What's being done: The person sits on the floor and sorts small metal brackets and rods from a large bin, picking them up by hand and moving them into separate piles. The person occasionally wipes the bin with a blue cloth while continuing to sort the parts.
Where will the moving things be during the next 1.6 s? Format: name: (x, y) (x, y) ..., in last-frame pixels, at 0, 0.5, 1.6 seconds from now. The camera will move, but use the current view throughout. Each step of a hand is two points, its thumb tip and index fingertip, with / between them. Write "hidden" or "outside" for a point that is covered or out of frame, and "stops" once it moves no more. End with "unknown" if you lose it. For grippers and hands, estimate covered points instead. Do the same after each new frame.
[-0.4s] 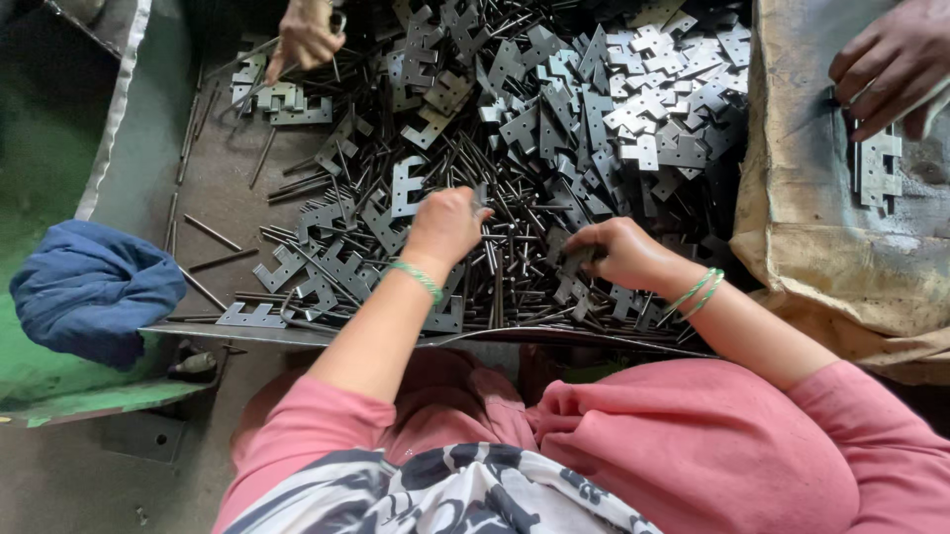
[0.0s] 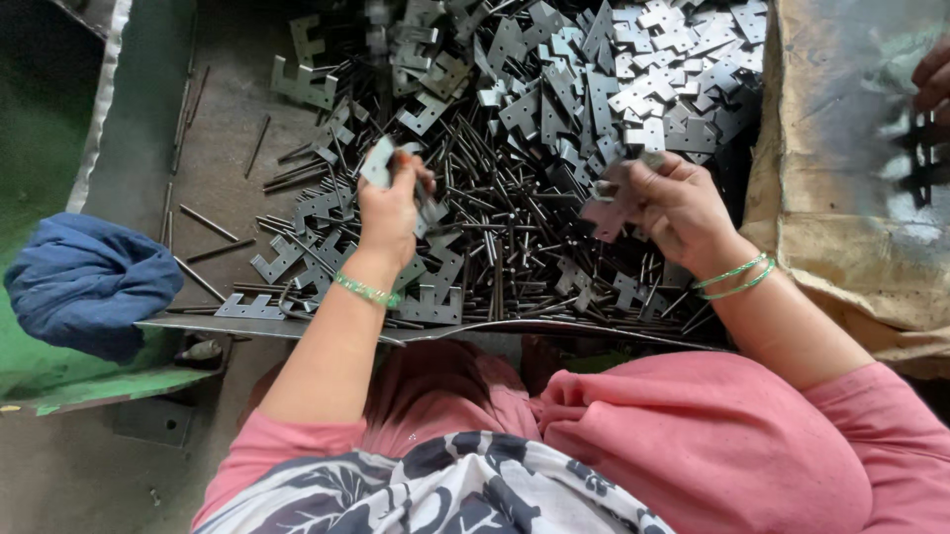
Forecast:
left hand: (415, 156)/(418, 161) (502, 210)/(523, 214) (450, 286)/(455, 251)
right hand: (625, 179)/(624, 173) (531, 260)/(503, 202) (656, 140)/(658, 135)

